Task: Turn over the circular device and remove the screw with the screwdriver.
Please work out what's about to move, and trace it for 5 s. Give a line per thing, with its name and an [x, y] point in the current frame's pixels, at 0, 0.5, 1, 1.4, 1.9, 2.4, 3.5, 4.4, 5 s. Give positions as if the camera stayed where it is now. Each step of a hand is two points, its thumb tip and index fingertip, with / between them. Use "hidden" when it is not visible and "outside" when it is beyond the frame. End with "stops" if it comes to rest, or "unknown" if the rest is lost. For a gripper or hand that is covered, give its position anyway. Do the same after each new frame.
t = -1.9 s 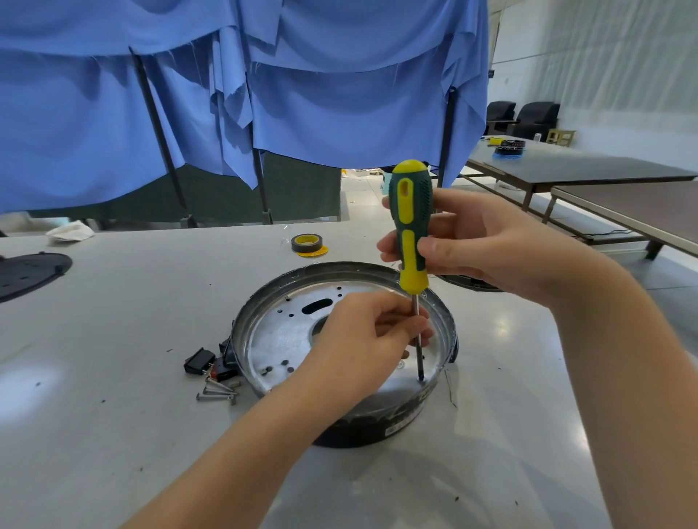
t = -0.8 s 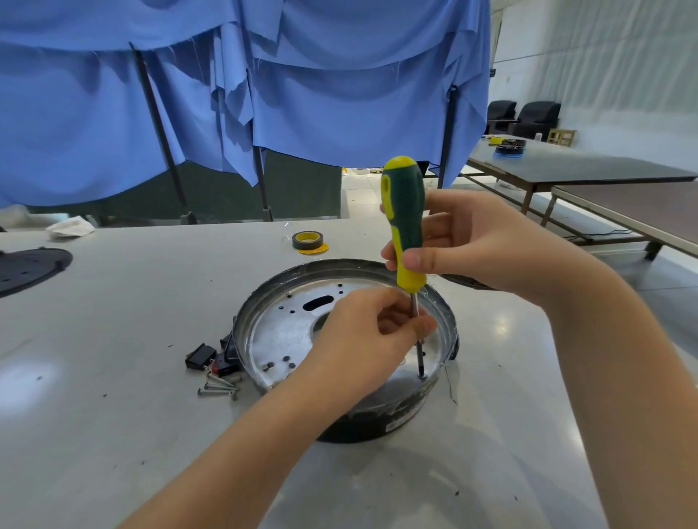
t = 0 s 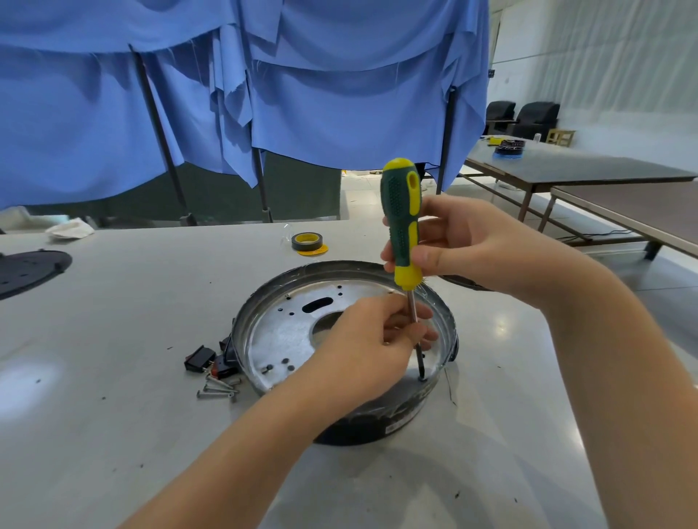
green and yellow screwdriver: [407, 266] [413, 266] [416, 264] [412, 266] [412, 267] [423, 262] [412, 265] stops
left hand: [423, 324]/[434, 320] [436, 328]/[432, 329] [432, 330]/[435, 332] [434, 338]/[442, 336] [440, 335]/[436, 336] [432, 337]/[441, 338] [427, 333]/[437, 337] [435, 336]/[422, 340] [432, 334]/[434, 333]
right hand: [408, 259]/[386, 228] [407, 271]/[389, 224] [401, 271]/[381, 231] [412, 265]/[381, 218] [416, 273]/[382, 234] [416, 270]/[398, 229] [412, 274]/[381, 235] [415, 283]/[394, 240] [416, 277]/[386, 223]

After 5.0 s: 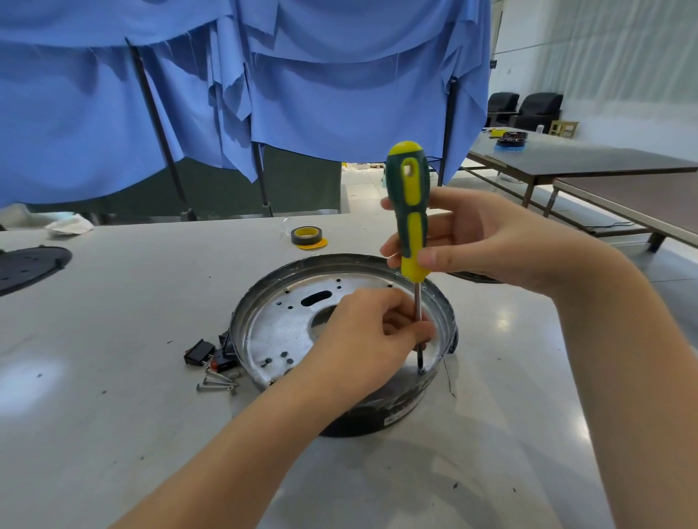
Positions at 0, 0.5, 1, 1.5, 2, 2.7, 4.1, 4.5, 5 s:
green and yellow screwdriver: [414, 255] [414, 252] [405, 255] [400, 257] [419, 241] [427, 241] [425, 242] [393, 250] [365, 290]
long silver screw: [421, 371] [421, 370] [422, 371] [422, 369] hidden hidden [416, 343] [344, 311] [245, 352]
left hand: [431, 326]/[432, 324] [429, 323]/[437, 316] [436, 323]/[424, 323] [442, 329]/[419, 333] [434, 356]/[435, 351] [433, 357]/[428, 360] [414, 322]/[419, 321] [344, 279]/[355, 281] [227, 344]/[230, 354]
right hand: [414, 268]/[384, 214] [418, 258]/[387, 211] [404, 271]/[380, 219] [403, 268]/[382, 224] [422, 241]/[398, 202] [423, 240]/[408, 204] [416, 241]/[404, 204] [379, 255]/[371, 223] [343, 306]/[326, 292]

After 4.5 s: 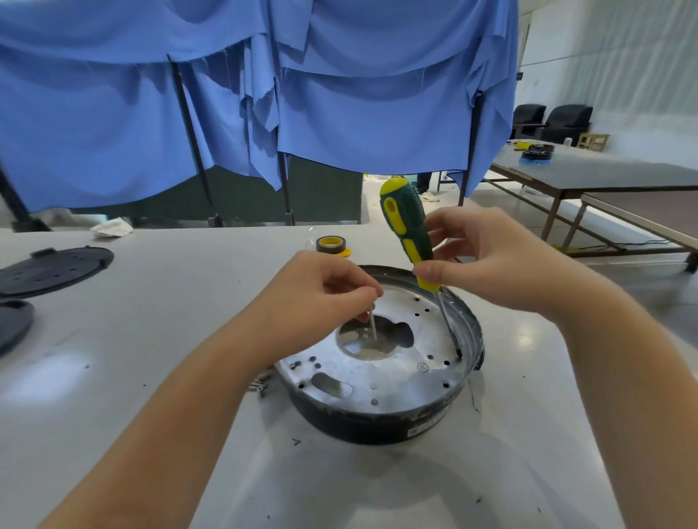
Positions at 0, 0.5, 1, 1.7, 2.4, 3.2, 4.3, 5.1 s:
green and yellow screwdriver: [423, 265] [395, 302] [400, 352] [415, 383] [398, 364] [433, 357] [429, 362] [478, 340]
round perforated metal plate: [376, 338] [376, 338] [376, 338] [373, 337] [366, 288] [320, 262] [284, 273] [281, 274]
long silver screw: [372, 322] [270, 358] [243, 380] hidden hidden [241, 393] stops
left hand: [374, 291]/[386, 293] [261, 347]/[263, 357] [236, 367]/[233, 376] [264, 323]/[265, 344] [303, 332]/[307, 337] [276, 283]/[282, 297] [247, 295]/[242, 306] [416, 419]/[395, 415]
right hand: [409, 269]/[403, 238] [373, 316]/[356, 302] [360, 407]/[380, 365] [387, 416]/[405, 409] [388, 370]/[372, 376] [408, 371]/[401, 352] [403, 374]/[402, 372] [444, 345]/[454, 352]

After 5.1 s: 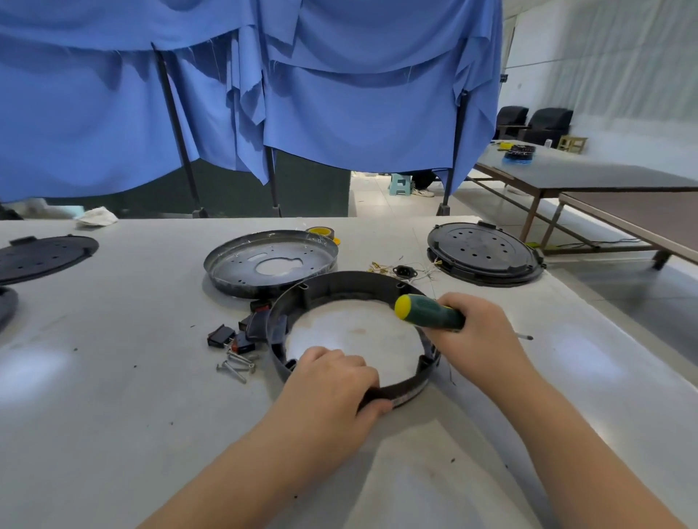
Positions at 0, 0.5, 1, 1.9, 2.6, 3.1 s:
green and yellow screwdriver: [456, 320] [471, 303] [477, 299] [493, 303] [469, 319] [464, 317]
left hand: [398, 389]/[379, 388] [374, 362]/[362, 366] [379, 372]/[363, 381] [393, 367]/[387, 345] [290, 327]/[249, 279] [282, 322]/[254, 280]
right hand: [425, 325]/[434, 331] [428, 296]/[439, 301] [438, 288]/[455, 301] [472, 304]/[481, 288] [450, 302]/[467, 311] [449, 279]/[472, 279]

